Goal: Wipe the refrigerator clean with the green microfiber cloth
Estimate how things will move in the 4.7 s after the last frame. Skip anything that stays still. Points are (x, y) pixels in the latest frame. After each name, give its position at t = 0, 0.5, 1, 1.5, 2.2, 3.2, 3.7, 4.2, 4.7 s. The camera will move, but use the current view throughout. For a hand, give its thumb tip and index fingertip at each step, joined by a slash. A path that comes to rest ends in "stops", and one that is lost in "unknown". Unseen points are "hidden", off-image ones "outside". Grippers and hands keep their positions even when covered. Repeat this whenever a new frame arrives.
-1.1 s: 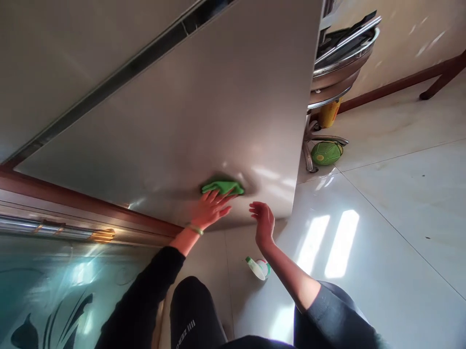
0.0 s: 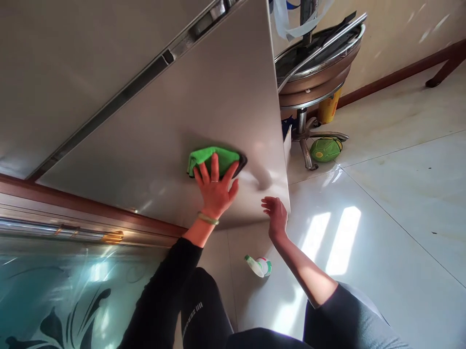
green microfiber cloth: (216, 162) (219, 167) (215, 174) (220, 156) (238, 162) (243, 82) (251, 109) (251, 103) (255, 157)
left hand: (237, 181)/(231, 165) (238, 185)/(232, 167) (236, 184)/(230, 166) (240, 180)/(234, 161) (240, 175)/(245, 161) (252, 135)/(262, 98) (259, 137)/(271, 106) (260, 131)/(273, 99) (260, 172)/(274, 152)
right hand: (277, 196)/(264, 199) (277, 194)/(264, 198) (278, 194)/(264, 197) (274, 195)/(261, 198) (274, 195)/(262, 198) (279, 192)/(265, 195) (279, 192)/(265, 194) (282, 192)/(268, 194) (286, 196)/(277, 197)

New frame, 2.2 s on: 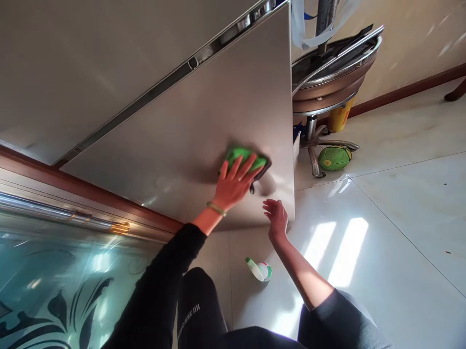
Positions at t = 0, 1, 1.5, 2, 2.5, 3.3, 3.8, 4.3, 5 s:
green microfiber cloth: (245, 163) (257, 87) (263, 113) (264, 107) (263, 159) (272, 88) (269, 164) (279, 201) (234, 138)
left hand: (247, 176)/(253, 163) (263, 137)/(275, 103) (269, 140)/(282, 111) (271, 134)/(286, 105) (267, 174)/(282, 156) (225, 211)/(217, 192) (217, 212)/(208, 194) (207, 214)/(195, 197) (187, 205)/(165, 192)
right hand: (279, 198)/(267, 200) (284, 196)/(270, 198) (285, 196)/(270, 197) (287, 195)/(273, 198) (291, 199)/(282, 200) (259, 88)/(283, 73) (266, 168)/(291, 147) (287, 201)/(301, 203) (219, 146)/(241, 108)

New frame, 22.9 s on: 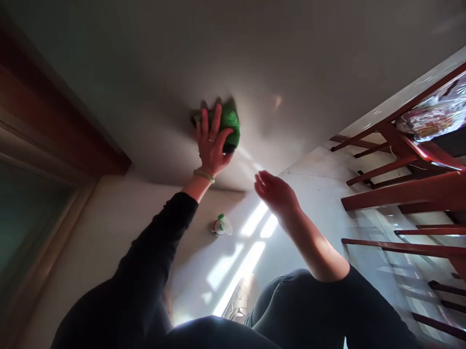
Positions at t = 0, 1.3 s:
green microfiber cloth: (222, 126) (278, 167)
left hand: (241, 145)/(232, 136) (272, 172)/(292, 171)
right hand: (269, 182)/(266, 173) (352, 170)/(352, 163)

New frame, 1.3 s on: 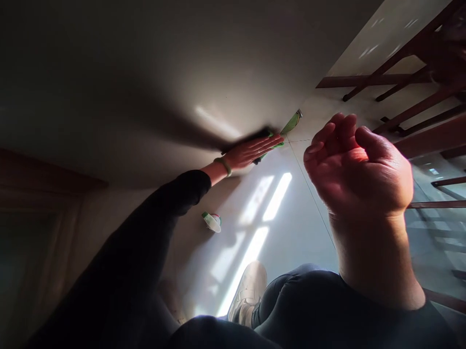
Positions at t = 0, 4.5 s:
green microfiber cloth: (261, 144) (104, 145)
left hand: (254, 153)/(280, 146) (112, 179)/(91, 153)
right hand: (355, 131)/(352, 120) (130, 144)/(106, 143)

